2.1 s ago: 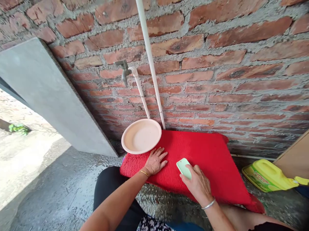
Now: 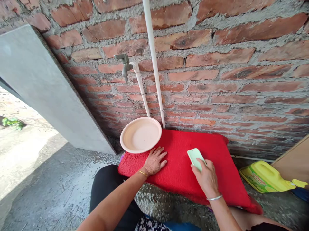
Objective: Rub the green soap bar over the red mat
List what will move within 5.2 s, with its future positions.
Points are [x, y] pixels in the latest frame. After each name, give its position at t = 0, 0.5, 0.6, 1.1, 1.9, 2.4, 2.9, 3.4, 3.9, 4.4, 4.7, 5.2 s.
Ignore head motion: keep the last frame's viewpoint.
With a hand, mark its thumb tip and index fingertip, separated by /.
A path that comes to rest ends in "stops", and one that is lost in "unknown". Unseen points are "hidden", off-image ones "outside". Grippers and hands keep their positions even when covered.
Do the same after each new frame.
light green soap bar: [197, 160] [205, 160] [191, 160] [197, 159] [193, 161] [194, 162] [188, 159] [181, 155] [183, 149] [190, 147] [192, 145] [183, 143]
right hand: [193, 165]/[196, 160] [201, 163]/[204, 159] [189, 165]/[190, 160] [194, 164]/[196, 159] [192, 166]/[193, 161] [192, 168]/[193, 162] [187, 163]/[188, 159] [179, 158]/[181, 154] [181, 153]/[183, 150] [187, 152]/[189, 148] [190, 149]/[192, 146] [182, 148]/[183, 144]

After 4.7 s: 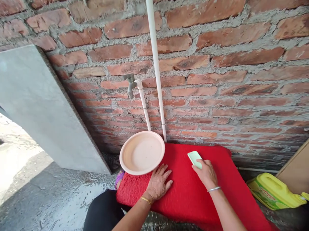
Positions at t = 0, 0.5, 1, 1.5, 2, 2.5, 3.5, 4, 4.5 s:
light green soap bar: [196, 160] [187, 158] [181, 156] [182, 153] [188, 150] [220, 154] [195, 175] [246, 177] [241, 171]
right hand: [195, 165]/[196, 161] [186, 164]/[187, 159] [180, 162]/[181, 156] [181, 158]/[182, 154] [186, 155]/[188, 151] [217, 157]/[222, 154] [198, 182]/[197, 175] [245, 178]/[244, 177] [240, 173]/[241, 172]

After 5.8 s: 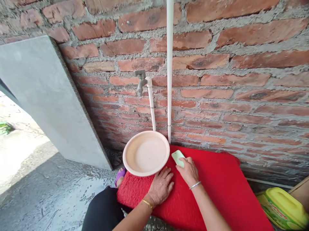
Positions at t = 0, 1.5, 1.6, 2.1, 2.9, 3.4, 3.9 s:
light green soap bar: [180, 159] [239, 199] [241, 201] [250, 216] [222, 203] [211, 201] [207, 197]
right hand: [180, 165]/[180, 160] [242, 208]/[241, 200] [245, 209]/[244, 201] [254, 229]/[252, 218] [223, 216]/[221, 206] [208, 211]/[207, 201] [203, 204]/[203, 196]

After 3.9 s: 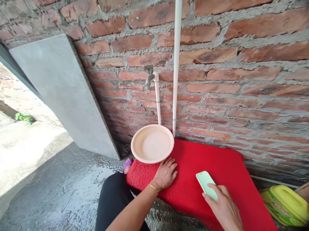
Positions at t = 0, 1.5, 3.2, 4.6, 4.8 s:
light green soap bar: [208, 186] [182, 170] [212, 199] hidden [256, 216]
left hand: [176, 172]/[177, 165] [156, 168]/[157, 171] [165, 171]/[168, 167] stops
right hand: [204, 191]/[204, 185] [181, 176]/[182, 171] [211, 210]/[211, 197] unknown

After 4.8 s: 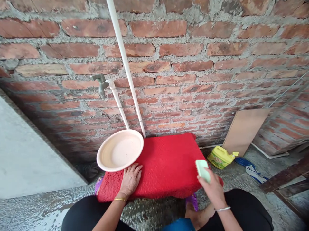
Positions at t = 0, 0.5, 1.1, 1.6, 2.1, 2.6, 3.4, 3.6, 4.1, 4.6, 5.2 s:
light green soap bar: [203, 171] [205, 170] [159, 166] [206, 156] [164, 156] [175, 151] [187, 147] [153, 158] [195, 144] [152, 160] [186, 144]
right hand: [201, 175]/[204, 169] [205, 174]/[207, 169] [162, 172]/[161, 165] [200, 156]/[204, 155] [166, 163]/[165, 157] [175, 156]/[176, 153] [183, 149]/[187, 147] [156, 163]/[155, 158] [193, 144]/[198, 145] [156, 164]/[154, 160] [183, 145]/[187, 145]

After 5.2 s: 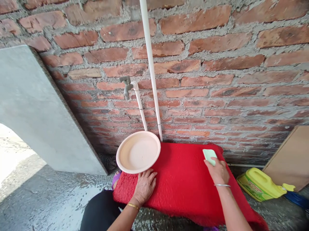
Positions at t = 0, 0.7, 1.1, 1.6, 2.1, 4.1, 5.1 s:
light green soap bar: [211, 158] [219, 156] [214, 152] [219, 151] [173, 145] hidden [175, 178]
right hand: [206, 159]/[211, 158] [216, 158]/[219, 156] [212, 155]/[215, 153] [216, 151]/[220, 151] [173, 150]/[173, 146] unknown

